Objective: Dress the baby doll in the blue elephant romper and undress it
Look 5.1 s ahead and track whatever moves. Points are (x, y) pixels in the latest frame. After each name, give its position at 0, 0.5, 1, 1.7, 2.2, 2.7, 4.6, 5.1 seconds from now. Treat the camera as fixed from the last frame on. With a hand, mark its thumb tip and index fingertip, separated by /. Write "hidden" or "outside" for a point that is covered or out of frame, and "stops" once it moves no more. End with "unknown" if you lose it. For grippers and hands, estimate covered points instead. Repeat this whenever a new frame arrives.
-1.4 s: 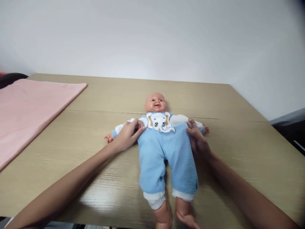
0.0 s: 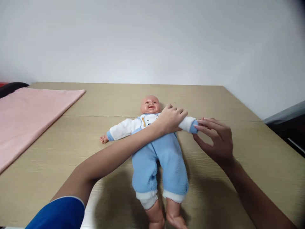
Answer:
baby doll in white clothes: (155, 141) (155, 134) (145, 133) (133, 133) (129, 134) (130, 133) hidden hidden
blue elephant romper: (159, 156) (156, 150) (145, 151) (133, 153) (128, 156) (129, 157) (121, 154) (120, 155)
left hand: (183, 125)/(184, 117) (173, 95)/(165, 90) unknown
right hand: (195, 132)/(197, 126) (190, 132)/(197, 128) (174, 135)/(172, 129) (145, 125)/(147, 125) (141, 133)/(145, 129) (144, 128)/(147, 129) (148, 131)/(149, 133) (146, 130)/(147, 133)

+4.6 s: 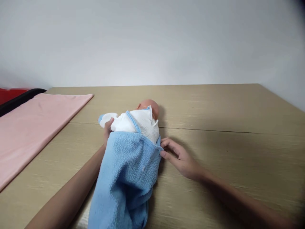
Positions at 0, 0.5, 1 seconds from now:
blue elephant romper: (126, 178) (126, 176) (132, 181)
right hand: (160, 151)/(162, 152) (158, 148)/(159, 151) (172, 144)/(168, 134)

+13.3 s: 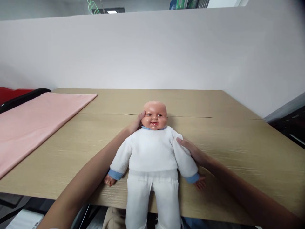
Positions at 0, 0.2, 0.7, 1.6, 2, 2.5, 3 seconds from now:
baby doll in white clothes: (153, 162) (155, 156) (155, 141) (155, 135) stops
left hand: (145, 110)/(156, 116) (148, 108)/(159, 115) (150, 100)/(160, 106) (151, 100)/(156, 100) (151, 100)/(157, 101) (149, 100)/(158, 103) (150, 100)/(160, 104)
right hand: (175, 138)/(166, 139) (176, 142)/(171, 128) (184, 133)/(176, 124) (178, 138)/(177, 124) stops

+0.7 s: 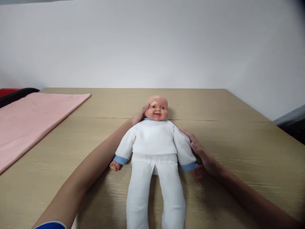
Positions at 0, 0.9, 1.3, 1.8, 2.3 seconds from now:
baby doll in white clothes: (155, 149) (155, 142) stops
left hand: (149, 102)/(160, 109) (150, 102)/(155, 102) (150, 102)/(156, 102) (148, 102)/(158, 105) (149, 101)/(160, 106)
right hand: (189, 143)/(179, 130) (181, 147)/(180, 131) stops

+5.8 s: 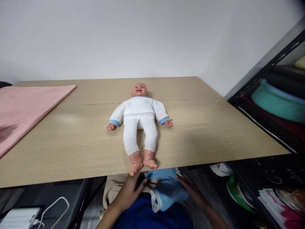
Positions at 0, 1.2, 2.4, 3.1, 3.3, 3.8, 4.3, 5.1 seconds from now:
blue elephant romper: (167, 188) (162, 189) (154, 172) (143, 165) (140, 166) (140, 166) (135, 176) (140, 170)
left hand: (145, 181)/(146, 173) (146, 150)/(129, 129) (144, 165)/(142, 150) (137, 152)/(139, 152) (138, 150)/(139, 149) (131, 157)/(123, 153) (122, 140)/(134, 148) (126, 151)/(134, 152)
right hand: (179, 174)/(173, 172) (175, 194)/(167, 187) (159, 164)/(156, 154) (151, 162)/(149, 147) (146, 172)/(143, 150) (148, 178)/(143, 161) (144, 197)/(134, 174) (152, 197)/(140, 176)

